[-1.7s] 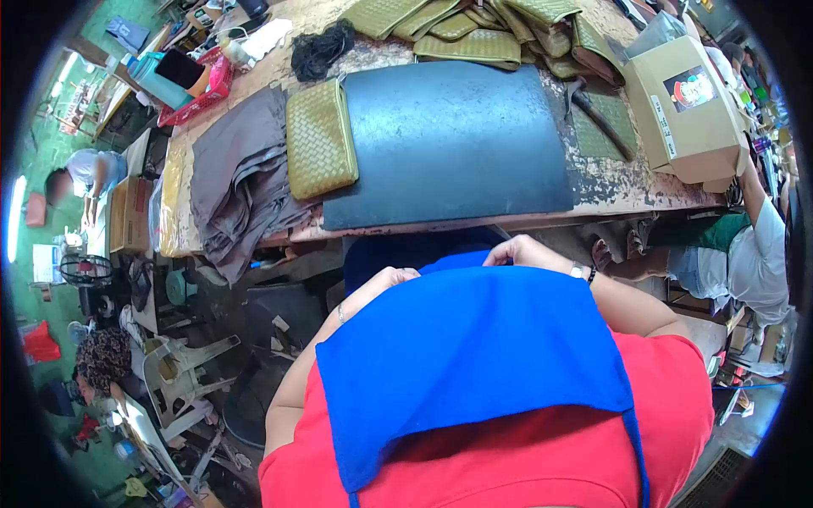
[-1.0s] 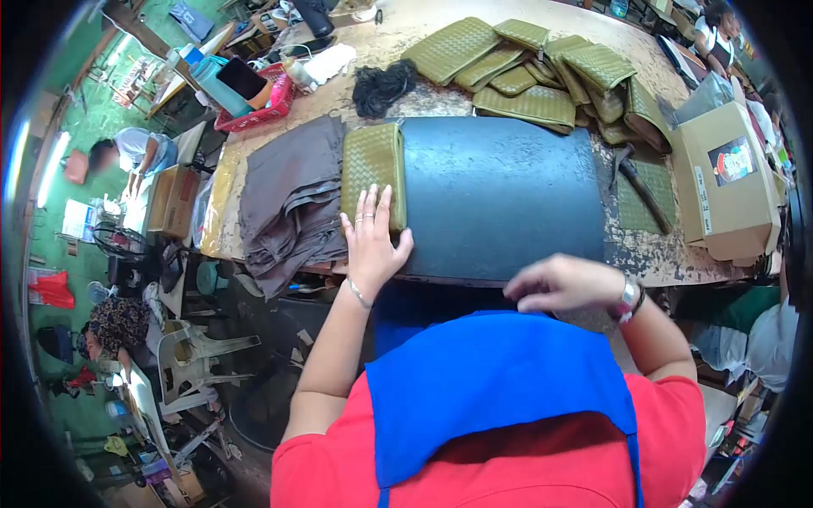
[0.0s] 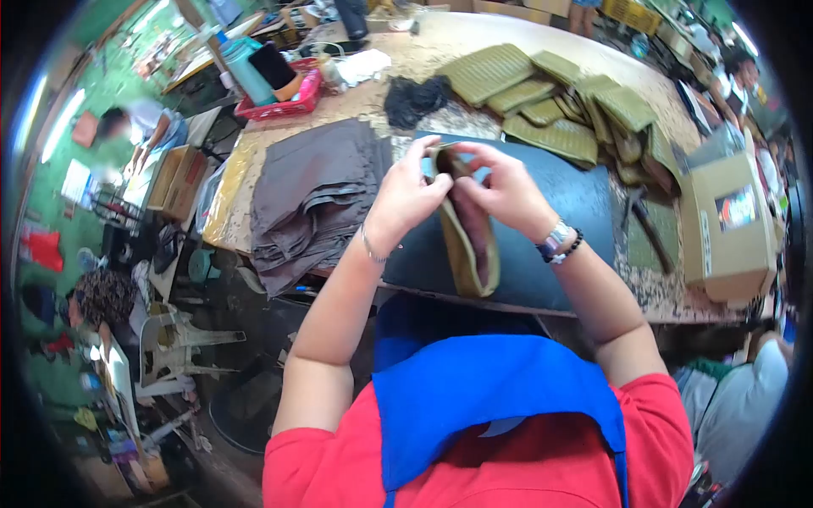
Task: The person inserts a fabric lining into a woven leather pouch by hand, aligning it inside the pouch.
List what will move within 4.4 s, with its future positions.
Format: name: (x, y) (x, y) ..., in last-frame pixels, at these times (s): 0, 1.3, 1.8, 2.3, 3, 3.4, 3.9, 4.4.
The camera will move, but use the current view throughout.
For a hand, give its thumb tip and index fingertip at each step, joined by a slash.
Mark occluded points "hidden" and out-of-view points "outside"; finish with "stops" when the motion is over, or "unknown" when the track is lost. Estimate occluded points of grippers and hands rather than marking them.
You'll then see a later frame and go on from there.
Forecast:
olive woven leather pouch: (467, 226) (464, 184) (464, 184) (464, 184) (464, 184) (464, 184) (464, 184) (469, 193)
dark brown fabric lining: hidden hidden (322, 166) (322, 172) (216, 163) (377, 185) (521, 173) (571, 171)
left hand: (453, 172)/(438, 141) (320, 179)/(317, 164) (289, 150)/(287, 148) (308, 155)/(301, 155) (177, 154)/(181, 154) (368, 137)/(363, 129) (509, 110)/(488, 111) (454, 140)/(451, 127)
right hand: (464, 180)/(461, 145) (472, 123)/(473, 114) (348, 228)/(345, 193) (348, 177)/(332, 139) (371, 184)/(367, 178) (373, 234)/(367, 185) (547, 205)/(543, 158) (578, 139)/(574, 123)

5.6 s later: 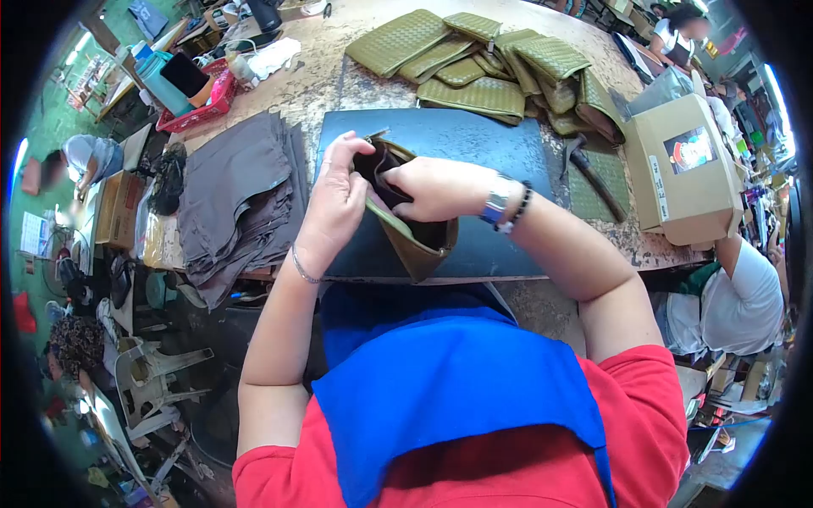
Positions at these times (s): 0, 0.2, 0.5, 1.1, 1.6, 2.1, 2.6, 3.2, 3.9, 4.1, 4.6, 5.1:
olive woven leather pouch: (406, 226) (389, 226) (395, 221) (390, 224) (387, 223) (392, 228) (376, 232) (391, 204) (386, 209) (384, 218) stops
dark brown fabric lining: (404, 210) (385, 205) (396, 212) (389, 207) (387, 207) (393, 209) (377, 220) (393, 197) (390, 208) (388, 199) (376, 208) (377, 206)
left hand: (362, 173)/(365, 148) (374, 182)/(358, 174) (364, 190)/(353, 182) (347, 194)/(341, 193) (355, 179)/(347, 183) (356, 177)/(346, 186) (360, 160)/(351, 135) (359, 185)/(345, 151) (371, 195)/(348, 187) (382, 194)/(347, 195) (337, 184)/(333, 178) (342, 177)/(334, 181)
right hand: (402, 211)/(401, 201) (392, 219)/(390, 202) (389, 177)/(384, 160) (379, 169)/(385, 164) (379, 170)/(391, 170) (381, 168)/(396, 161) (393, 170)/(380, 144) (408, 199)/(408, 158) (392, 172)/(397, 164) (390, 159)/(398, 154) (377, 170)/(383, 164) (357, 156)/(367, 152)

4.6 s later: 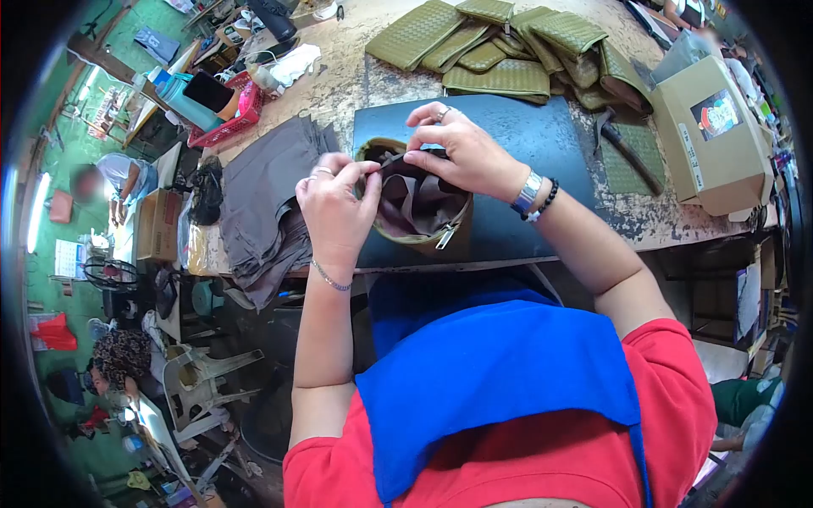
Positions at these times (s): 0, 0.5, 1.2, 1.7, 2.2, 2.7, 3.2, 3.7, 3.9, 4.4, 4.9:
olive woven leather pouch: (417, 207) (420, 205) (420, 206) (417, 203) (413, 208) (416, 206) (429, 199) (417, 197) (418, 195) (414, 191) (411, 174)
dark brown fabric lining: (414, 197) (415, 196) (419, 194) (417, 195) (412, 197) (416, 195) (427, 190) (424, 188) (424, 187) (416, 184) (418, 159)
left hand: (374, 177)/(369, 172) (378, 170)/(371, 175) (369, 159)/(361, 174) (372, 152)/(367, 148) (373, 149)/(370, 146) (377, 147)/(374, 147) (391, 138)/(387, 133) (410, 154)/(396, 135) (410, 154)/(400, 140) (403, 151)/(395, 148) (399, 147)/(398, 141)
right hand: (411, 160)/(417, 153) (390, 148)/(400, 144) (387, 151)/(398, 147) (383, 147)/(395, 142) (396, 147)/(405, 141) (400, 145)/(408, 138) (408, 135)/(416, 129) (433, 135)/(428, 120) (427, 131)/(428, 124) (430, 127)/(433, 122) (438, 145)/(444, 149)

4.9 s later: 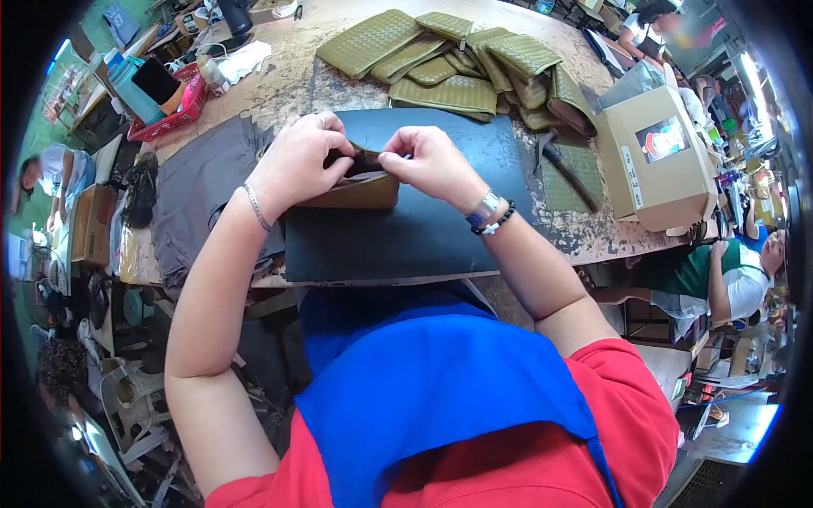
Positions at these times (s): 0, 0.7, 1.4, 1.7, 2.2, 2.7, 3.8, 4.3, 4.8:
olive woven leather pouch: (352, 185) (332, 186) (344, 201) (353, 207) (355, 210) (365, 218) (368, 223) stops
dark brown fabric lining: (360, 170) (342, 168) (346, 195) (354, 193) (356, 198) (363, 209) (368, 214) stops
left hand: (342, 156)/(341, 150) (331, 163)/(325, 164) (344, 172)/(337, 173) (335, 175)/(334, 169) (332, 174)/(323, 173) (331, 185)/(326, 182) (309, 180)/(307, 179) (313, 182)/(311, 181) (318, 184)/(316, 182)
right hand: (381, 157)/(387, 162) (380, 164)/(383, 165) (373, 175)/(376, 174) (387, 186)/(390, 190) (384, 189)/(385, 189) (382, 193)/(388, 194) (391, 198)/(396, 195) (381, 196)/(383, 191) (375, 189)/(380, 188)

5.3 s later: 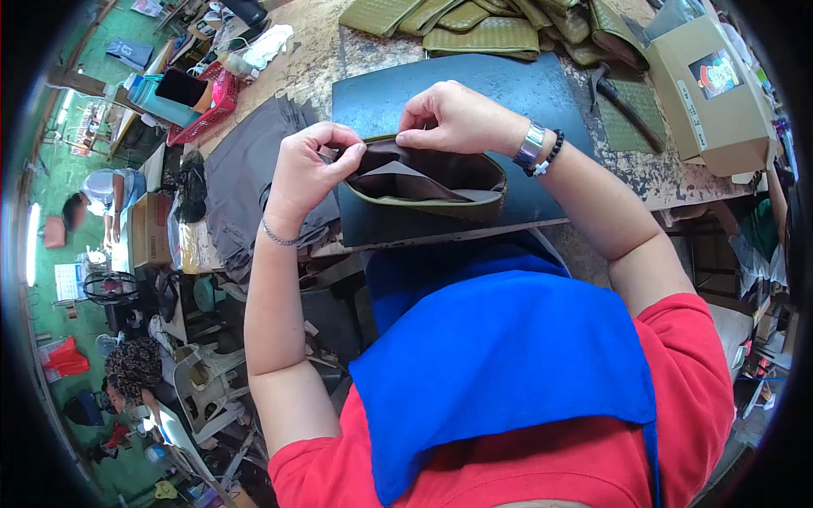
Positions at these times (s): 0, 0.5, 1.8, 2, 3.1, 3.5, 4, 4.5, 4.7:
olive woven leather pouch: (426, 183) (425, 183) (430, 185) (418, 159) (433, 163) (445, 172) (439, 172) (429, 174) (432, 171)
left hand: (358, 149)/(355, 147) (361, 155)/(356, 137) (359, 148)/(357, 118) (357, 127)/(326, 85) (386, 165)/(375, 129) (398, 172)/(397, 124) (399, 169)/(397, 128) (392, 161)/(391, 120) (396, 158)/(396, 113)
right hand: (403, 141)/(409, 138) (382, 147)/(387, 141) (375, 146)/(378, 136) (386, 92)/(389, 74) (434, 176)/(445, 170) (448, 147)/(450, 146) (433, 145)/(440, 142) (439, 140)/(446, 134) (439, 134)/(446, 129)

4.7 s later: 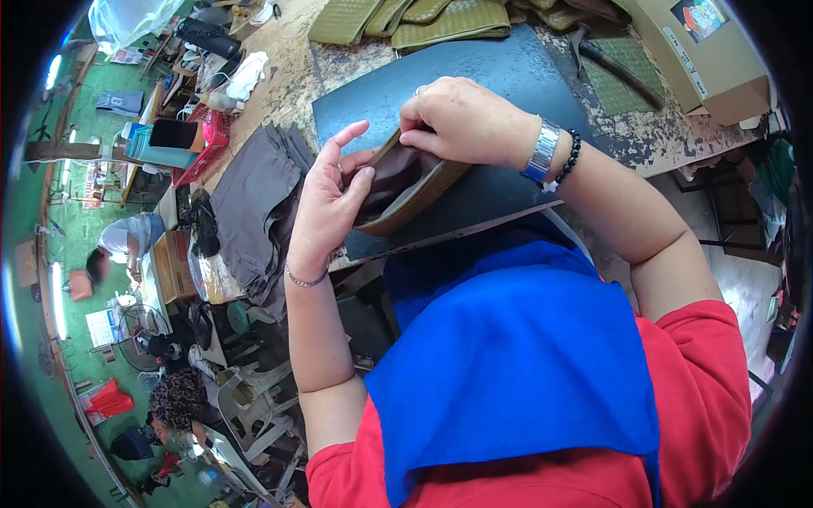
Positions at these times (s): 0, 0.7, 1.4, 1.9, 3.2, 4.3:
olive woven leather pouch: (412, 178) (412, 172) (419, 168) (393, 175) (384, 168) (383, 165)
dark brown fabric lining: (398, 175) (407, 167) (412, 165) (393, 177) (382, 166) (382, 165)
left hand: (373, 172)/(365, 127) (389, 151)/(380, 115) (395, 155)/(389, 110) (353, 129)/(337, 110) (351, 128)/(362, 95) (369, 110)/(363, 92)
right hand: (410, 140)/(417, 132) (425, 116)/(433, 107) (424, 110)/(435, 102) (367, 121)/(375, 109) (384, 98)/(384, 79) (386, 96)/(391, 87)

